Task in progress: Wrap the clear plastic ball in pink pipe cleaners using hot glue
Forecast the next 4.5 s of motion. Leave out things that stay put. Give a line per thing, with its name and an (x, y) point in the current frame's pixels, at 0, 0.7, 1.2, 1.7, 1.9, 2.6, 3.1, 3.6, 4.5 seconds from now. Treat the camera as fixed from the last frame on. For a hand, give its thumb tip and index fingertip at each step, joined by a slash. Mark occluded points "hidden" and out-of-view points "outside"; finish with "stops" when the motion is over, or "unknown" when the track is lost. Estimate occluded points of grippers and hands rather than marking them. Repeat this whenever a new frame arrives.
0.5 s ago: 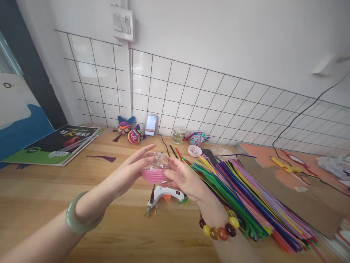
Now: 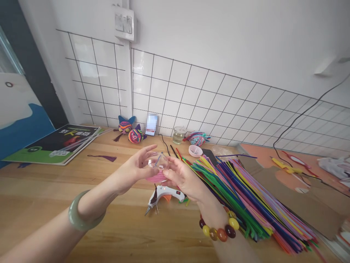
left hand: (161, 167)/(157, 146) (147, 147)/(153, 143) (149, 147)/(155, 143) (150, 147)/(157, 145) (151, 148)/(158, 146) (152, 149)/(158, 147) (161, 161)/(159, 145) (163, 166)/(158, 145) (163, 174)/(157, 138)
right hand: (161, 170)/(160, 160) (166, 164)/(160, 166) (168, 158)/(157, 170) (169, 156)/(160, 168) (169, 156)/(160, 166) (165, 161)/(160, 166) (164, 164)/(167, 158) (163, 167)/(168, 156) (161, 176)/(171, 146)

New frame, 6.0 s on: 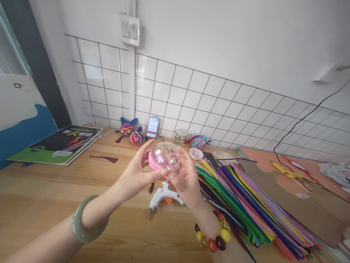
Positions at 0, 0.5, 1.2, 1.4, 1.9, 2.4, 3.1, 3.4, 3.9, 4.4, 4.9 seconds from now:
left hand: (167, 169)/(155, 141) (170, 174)/(165, 147) (170, 174)/(167, 146) (171, 174)/(166, 147) (171, 175)/(166, 146) (170, 180)/(167, 146) (170, 181)/(165, 145) (170, 180)/(165, 145) (171, 179)/(167, 144) (172, 177)/(168, 145) (171, 175)/(168, 146)
right hand: (165, 172)/(177, 150) (166, 170)/(182, 149) (164, 174)/(182, 150) (164, 174)/(182, 150) (165, 174)/(182, 151) (165, 177)/(181, 156) (165, 180)/(183, 159) (165, 179)/(182, 158) (165, 176)/(181, 156) (165, 175)/(181, 155) (165, 173)/(180, 153)

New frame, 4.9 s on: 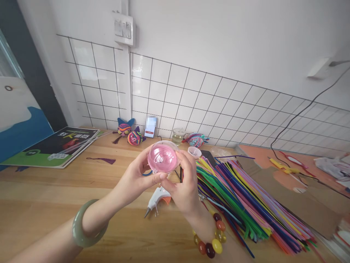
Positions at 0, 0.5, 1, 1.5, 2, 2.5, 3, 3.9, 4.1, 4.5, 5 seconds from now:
clear plastic ball with pink wrapping and tassel: (163, 158) (162, 158) (157, 158) (156, 160) (155, 160) (162, 168) stops
left hand: (167, 175)/(164, 146) (167, 171)/(163, 148) (164, 164)/(162, 152) (164, 166)/(153, 147) (162, 163)/(150, 147) (167, 175)/(163, 159) (166, 175)/(160, 151) (166, 173)/(159, 150) (167, 173)/(162, 152) (167, 178)/(161, 154) (168, 180)/(163, 153)
right hand: (161, 173)/(175, 153) (163, 170)/(173, 151) (156, 173)/(168, 149) (157, 169)/(166, 152) (158, 174)/(165, 155) (165, 185)/(167, 153) (163, 182)/(167, 153) (165, 179)/(169, 151) (165, 179)/(169, 150) (166, 183)/(166, 154) (166, 181)/(166, 155)

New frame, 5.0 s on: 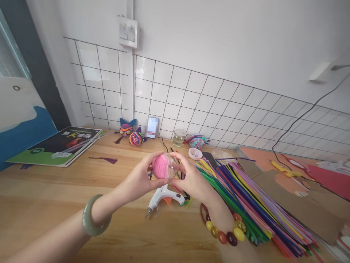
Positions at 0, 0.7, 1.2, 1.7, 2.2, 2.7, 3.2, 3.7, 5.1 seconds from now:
clear plastic ball with pink wrapping and tassel: (164, 167) (154, 154) (152, 153) (145, 150) (135, 142) (143, 148) (139, 146) hidden (141, 147)
white hot glue gun: (163, 194) (163, 194) (162, 192) (162, 186) (185, 165) (189, 150) (189, 152) (154, 188) (155, 188)
left hand: (169, 180)/(164, 153) (154, 152)/(153, 143) (152, 156)/(153, 141) (144, 143)/(149, 140) (141, 141)/(134, 128) (153, 154)/(140, 133) (150, 150)/(131, 130) unknown
right hand: (168, 181)/(167, 155) (167, 196)/(175, 196) (168, 202)/(177, 196) (165, 194)/(171, 193) (186, 157)/(181, 168) (192, 156)/(183, 159) (192, 158)/(189, 156) (154, 188)/(158, 196) (199, 163)/(199, 165)

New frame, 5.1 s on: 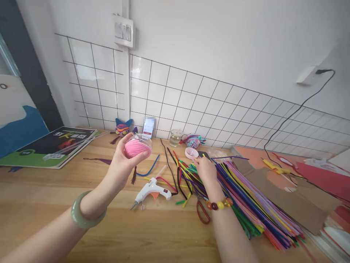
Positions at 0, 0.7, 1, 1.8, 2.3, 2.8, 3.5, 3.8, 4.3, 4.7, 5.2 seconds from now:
clear plastic ball with pink wrapping and tassel: (138, 148) (144, 152) (146, 154) (148, 155) (155, 159) (156, 158) (157, 160) stops
pink pipe cleaner: hidden hidden hidden (179, 166) (182, 167) (195, 166) (198, 168) stops
left hand: (149, 150)/(134, 134) (154, 157)/(140, 138) (156, 158)/(142, 140) (157, 159)/(145, 141) (154, 155)/(160, 149) (156, 158)/(160, 153) (159, 158)/(162, 152) stops
right hand: (196, 162)/(195, 165) (197, 155)/(193, 157) (192, 156)/(190, 158) (178, 160)/(174, 163) (182, 166)/(180, 168) (198, 170)/(194, 170) (232, 203)/(228, 199) (231, 203)/(228, 200) (231, 203)/(228, 200) (229, 202)/(228, 199) (221, 192)/(225, 196)

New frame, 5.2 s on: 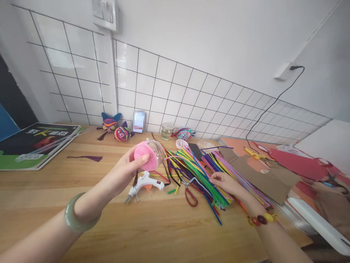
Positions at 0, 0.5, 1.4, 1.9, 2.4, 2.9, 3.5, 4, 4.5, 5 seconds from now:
clear plastic ball with pink wrapping and tassel: (149, 156) (148, 156) (110, 133) (109, 134) (108, 135) (107, 137) (120, 139) (123, 138) (128, 143) (129, 142)
white hot glue gun: (145, 181) (145, 181) (145, 181) (145, 181) (145, 181) (145, 181) (145, 181) (145, 181) (145, 179) (178, 137)
pink pipe cleaner: (188, 160) (210, 158) (144, 161) (140, 166) (129, 172) (119, 178) (139, 165) (176, 159) hidden hidden
left hand: (150, 154)/(154, 146) (149, 154)/(155, 147) (95, 127)/(115, 118) unknown
right hand: (209, 179)/(212, 183) (219, 167)/(221, 169) (145, 169)/(146, 169) (145, 163)/(135, 174) (133, 183)/(141, 195) (140, 168)/(126, 188) (142, 169)/(140, 173) (182, 164)/(181, 170) (146, 181)/(154, 185) (174, 144)/(176, 142)

